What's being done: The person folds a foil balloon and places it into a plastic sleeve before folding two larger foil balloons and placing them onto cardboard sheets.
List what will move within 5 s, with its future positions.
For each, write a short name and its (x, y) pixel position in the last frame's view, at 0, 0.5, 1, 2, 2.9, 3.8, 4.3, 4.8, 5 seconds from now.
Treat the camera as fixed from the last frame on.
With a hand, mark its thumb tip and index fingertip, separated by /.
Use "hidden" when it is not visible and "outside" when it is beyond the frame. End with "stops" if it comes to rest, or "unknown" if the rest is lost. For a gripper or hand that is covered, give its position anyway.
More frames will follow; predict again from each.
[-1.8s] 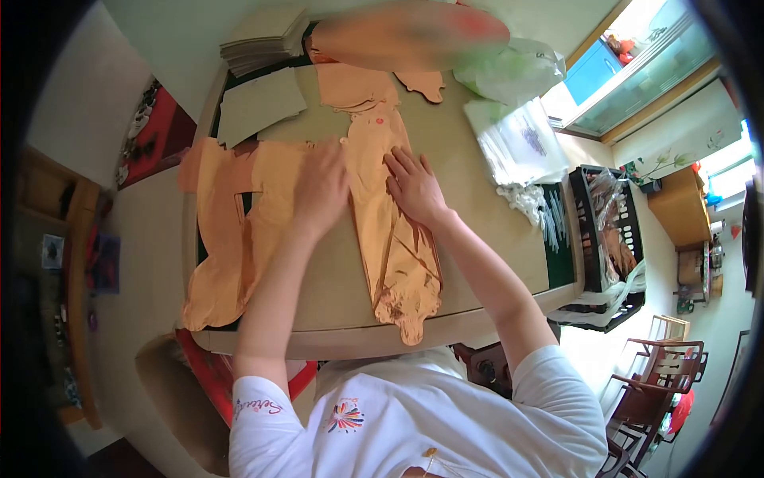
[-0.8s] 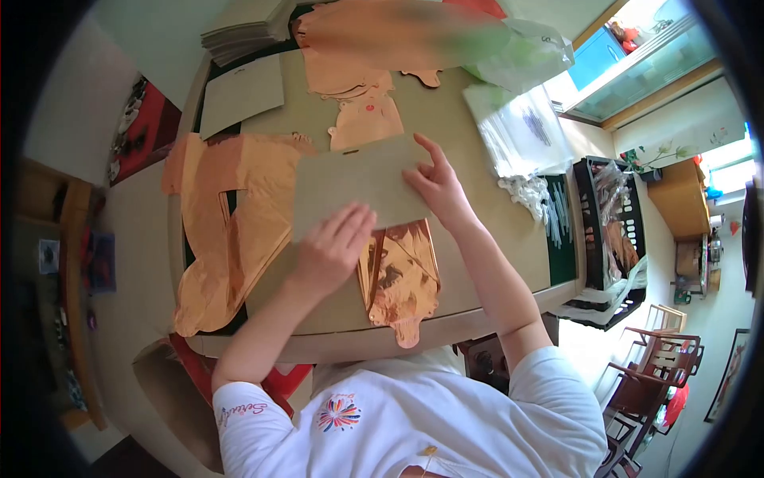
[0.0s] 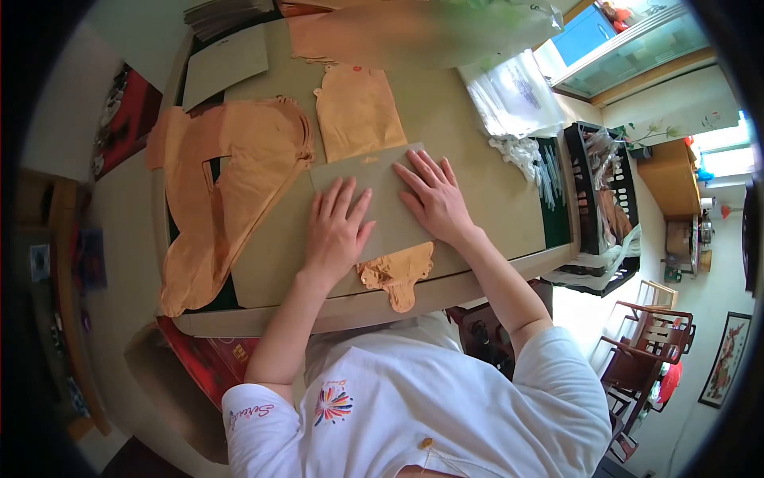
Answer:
rose gold foil balloon: (368, 137) (362, 138) (385, 215) (396, 228) (395, 212) (395, 213) (395, 213) (393, 181) (393, 181)
grey cardboard sheet: (382, 202) (381, 204) (430, 204) (425, 172) (430, 194) (428, 194) (430, 192) (434, 163) (467, 213)
left hand: (368, 223)/(368, 191) (368, 223)/(367, 191) (370, 227)/(364, 192) (361, 188)/(349, 159) (367, 193)/(351, 163) (364, 192)/(351, 162) (364, 193)/(351, 163) (362, 154)/(351, 129) (368, 166)/(365, 139)
right hand: (405, 194)/(400, 165) (380, 96)/(389, 97) (436, 159)/(424, 153) (375, 187)/(361, 160) (442, 240)/(443, 226) (445, 209)/(447, 197) (436, 197)/(443, 187) (443, 170)/(449, 163) (510, 208)/(507, 205)

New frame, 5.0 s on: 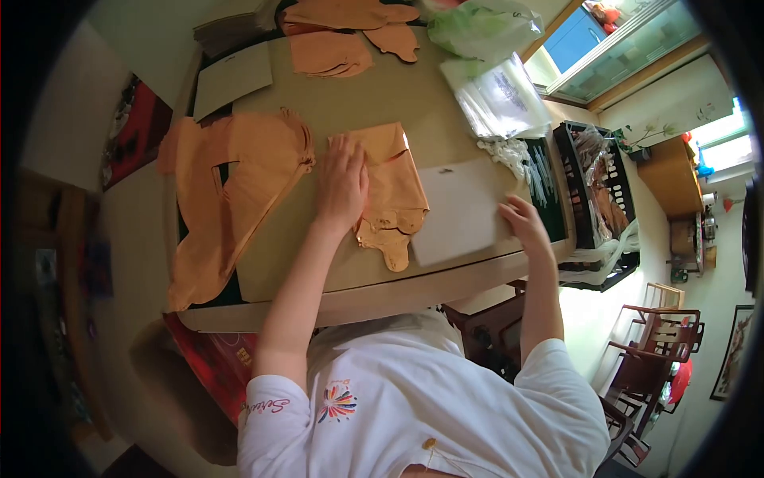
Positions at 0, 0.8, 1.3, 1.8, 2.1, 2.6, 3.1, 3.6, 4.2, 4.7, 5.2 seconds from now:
rose gold foil balloon: (387, 182) (376, 168) (375, 168) (376, 167) (375, 166) (376, 164) (375, 165) (375, 166) (378, 168) (375, 165) (375, 160)
grey cardboard sheet: (460, 212) (405, 248) (402, 256) (400, 255) (400, 255) (400, 255) (400, 255) (400, 255) (401, 258) (396, 244) (395, 243)
left hand: (363, 168)/(360, 144) (392, 248)/(400, 227) (384, 253)/(394, 238) (343, 193)/(357, 186) (344, 195)/(354, 189) (356, 185)/(359, 178) (346, 208)/(356, 189) (347, 209)/(353, 194) (353, 210)/(361, 190) (356, 214)/(360, 195) (348, 190)/(348, 169)
right hand: (500, 204)/(498, 202) (452, 243)/(449, 238) (383, 200)/(377, 189) (384, 205)/(375, 192) (383, 204)/(373, 192) (382, 209)/(366, 194) (383, 210)/(367, 196) (382, 210)/(366, 195) (438, 229)/(453, 212) (444, 199)/(448, 197) (379, 235)/(369, 212)

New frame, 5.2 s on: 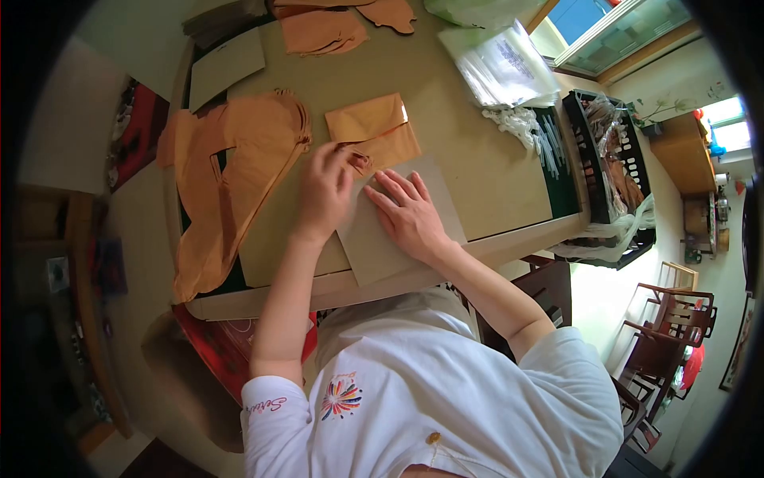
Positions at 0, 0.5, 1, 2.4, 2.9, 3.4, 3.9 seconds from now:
left hand: (346, 167)/(345, 145) (352, 156)/(339, 156) (352, 160)/(344, 156) (326, 125)/(329, 129) (331, 144)/(341, 153) (360, 159)/(355, 158) (364, 154)/(358, 155)

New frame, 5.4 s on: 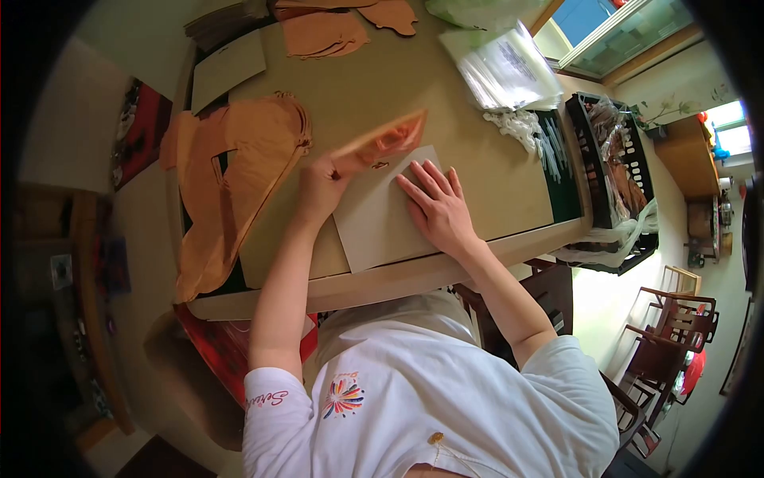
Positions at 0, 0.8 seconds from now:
rose gold foil balloon: (380, 142) (380, 201)
left hand: (355, 168)/(354, 164) (341, 189)/(345, 164)
right hand: (413, 203)/(403, 177) (378, 188)/(370, 160)

